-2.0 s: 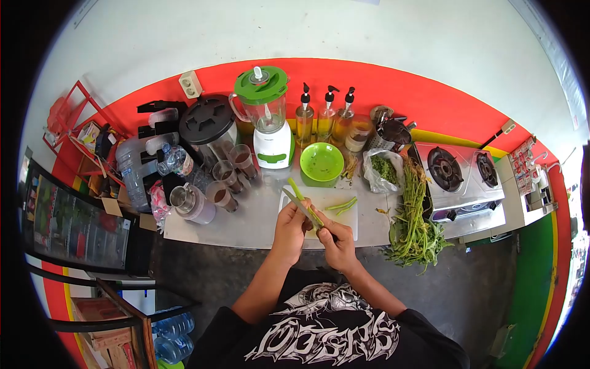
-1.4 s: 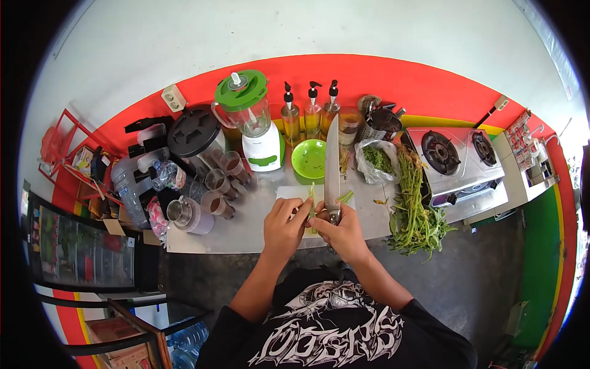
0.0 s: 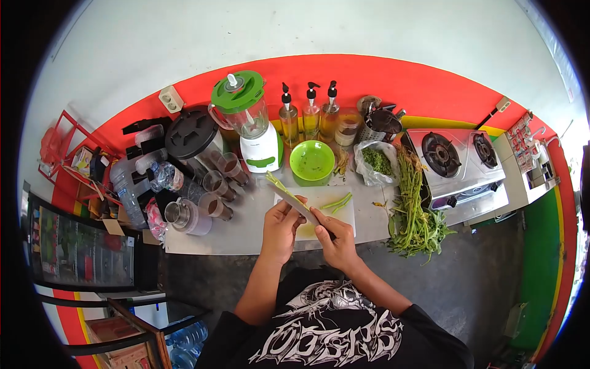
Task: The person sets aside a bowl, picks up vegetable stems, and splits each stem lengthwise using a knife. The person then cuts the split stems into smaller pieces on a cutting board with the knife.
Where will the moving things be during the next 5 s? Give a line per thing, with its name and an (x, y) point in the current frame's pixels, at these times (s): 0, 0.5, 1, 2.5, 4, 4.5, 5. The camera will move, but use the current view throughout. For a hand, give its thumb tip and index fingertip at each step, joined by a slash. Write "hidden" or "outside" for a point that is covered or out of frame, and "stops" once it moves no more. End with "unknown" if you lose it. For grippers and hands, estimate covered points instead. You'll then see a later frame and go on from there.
kitchen knife: (299, 207) (302, 210) (305, 207) (296, 207) (288, 207) (286, 209) (279, 208)
green vegetable stem: (289, 195) (289, 201) (296, 205) (298, 215) (296, 225) (294, 227) (290, 233)
left hand: (297, 204)/(301, 198) (297, 212)/(302, 209) (306, 221)/(312, 216) (295, 221)/(305, 218) (288, 226)/(303, 222) (286, 229)/(296, 226) (284, 233)/(296, 232)
right hand: (317, 226)/(315, 207) (316, 230)/(309, 218) (317, 231)/(308, 219) (312, 236)/(302, 222) (309, 242)/(298, 225) (305, 246)/(297, 228) (302, 244)/(290, 230)

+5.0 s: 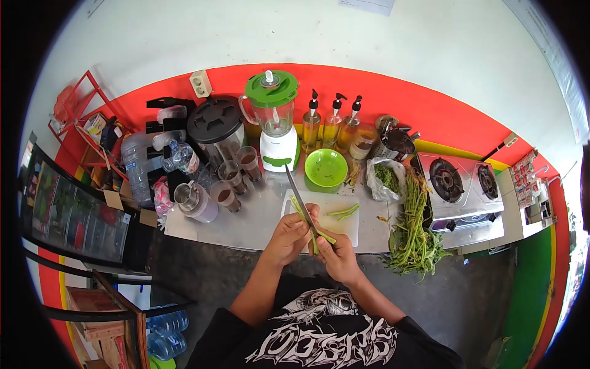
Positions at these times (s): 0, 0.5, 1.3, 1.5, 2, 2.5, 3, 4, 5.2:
kitchen knife: (301, 201) (300, 203) (285, 202) (280, 203) (285, 207) (314, 224) (353, 225) (361, 215) (331, 216)
green vegetable stem: (308, 226) (307, 229) (300, 235) (298, 234) (292, 214) (291, 187) (300, 218) (297, 211) (297, 211)
green vegetable stem: hidden hidden (318, 222) (318, 222) (318, 222) (318, 222) (318, 222) (339, 210) (323, 197)
left hand: (304, 225)/(315, 226) (295, 221)/(309, 220) (294, 230)/(300, 228) (290, 229)/(296, 227) (285, 209)/(290, 210) (286, 182)/(289, 186) (302, 215)/(296, 216) (339, 221)/(339, 220) (326, 211)/(331, 212)
right hand: (318, 238)/(307, 224) (317, 236)/(305, 245) (303, 238)/(292, 237) (300, 240)/(292, 244) (305, 233)/(296, 240) (331, 241)/(324, 248) (355, 240)/(354, 250) (367, 236)/(362, 234) (339, 230)/(335, 210)

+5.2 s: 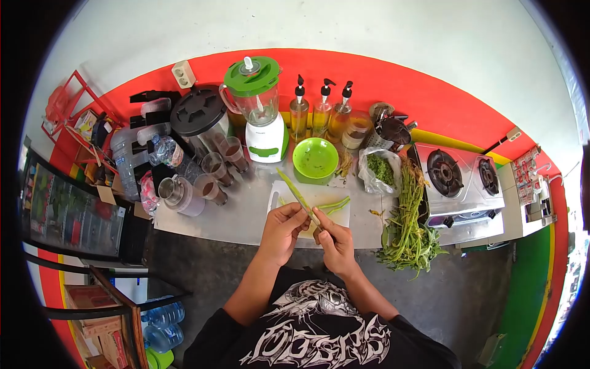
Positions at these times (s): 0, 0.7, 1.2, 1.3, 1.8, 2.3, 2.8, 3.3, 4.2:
green vegetable stem: (299, 196) (290, 199) (290, 198) (291, 200) (296, 198) (303, 204) (300, 206) (294, 206) (299, 214)
left hand: (304, 210)/(310, 211) (297, 206)/(303, 209) (301, 210)/(304, 210) (302, 210)/(306, 212) (296, 204)/(300, 204) (302, 207)/(309, 206) (297, 208)/(304, 206) (291, 207)/(299, 207) (296, 213)/(302, 216)

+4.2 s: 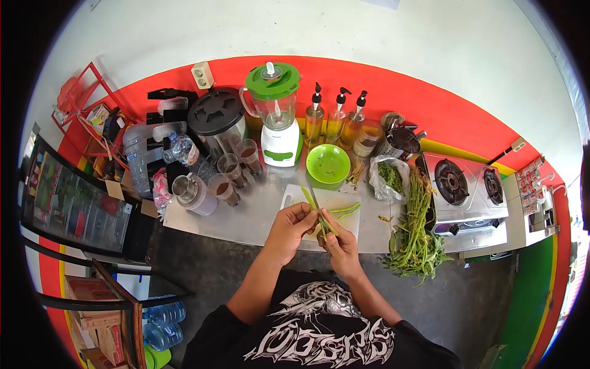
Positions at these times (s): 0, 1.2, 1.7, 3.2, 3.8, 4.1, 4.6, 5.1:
kitchen knife: (318, 210) (339, 198) (361, 205) (323, 208) (322, 209) (323, 202) stops
green vegetable stem: (318, 213) (301, 216) hidden hidden (307, 206) stops
green vegetable stem: (343, 209) (343, 209) (343, 209) (319, 190) (316, 200) (319, 202) (321, 205) (322, 210)
left hand: (315, 212)/(320, 215) (300, 218)/(297, 217) (315, 219)/(314, 210) (322, 203)/(324, 200) (320, 211)/(326, 207) (323, 216)/(329, 214) (318, 211)/(323, 209) (318, 216)/(329, 214)
right hand: (327, 233)/(322, 210) (341, 218)/(346, 206) (362, 221)/(367, 210) (338, 227)/(339, 209) (331, 228)/(328, 210) (332, 227)/(328, 208) (334, 230)/(333, 206) (327, 233)/(330, 209)

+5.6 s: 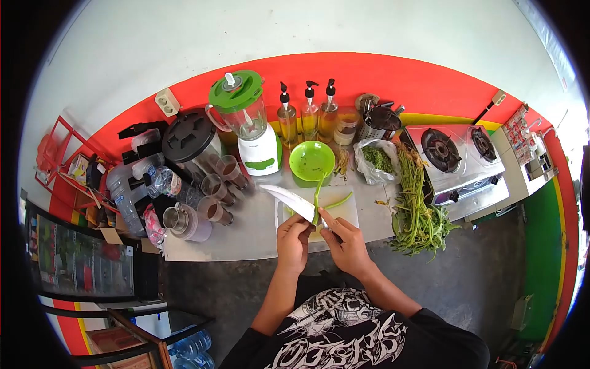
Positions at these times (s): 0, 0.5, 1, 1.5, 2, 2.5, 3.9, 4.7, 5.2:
kitchen knife: (295, 202) (296, 212) (315, 185) (332, 189) (330, 188) (320, 184) (289, 219) (293, 216) (296, 219)
green vegetable stem: (317, 197) (320, 206) (320, 216) (320, 217) (319, 216) (298, 204) (276, 209) (281, 205) (276, 209)
left hand: (306, 220)/(312, 212) (311, 221)/(315, 223) (312, 228)/(313, 225) (313, 224)/(316, 224) (301, 220)/(300, 215) (308, 219)/(308, 217) (287, 212)/(290, 213) (292, 211)/(295, 211) (283, 212)/(286, 212)
right hand: (324, 233)/(321, 210) (324, 237)/(324, 215) (330, 212)/(333, 198) (326, 213)/(326, 213) (322, 211)/(322, 212) (321, 209)/(316, 207) (303, 233)/(298, 216) stops

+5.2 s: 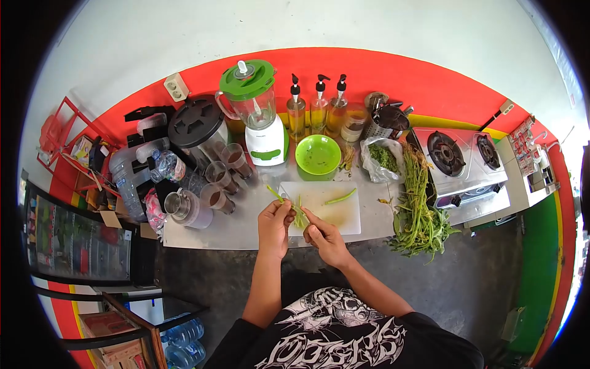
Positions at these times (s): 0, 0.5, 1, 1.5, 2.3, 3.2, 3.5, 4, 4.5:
green vegetable stem: (281, 199) (283, 206) (284, 210) (294, 219) (302, 220) (305, 222) (307, 227) (313, 235) (316, 244)
left hand: (288, 202)/(291, 203) (288, 208)/(292, 209) (285, 212)/(290, 212) (290, 219)/(302, 214) (295, 218)/(306, 214) (295, 217)/(305, 211) (295, 212)/(304, 206) (302, 221)/(312, 218) (304, 230)/(314, 221)

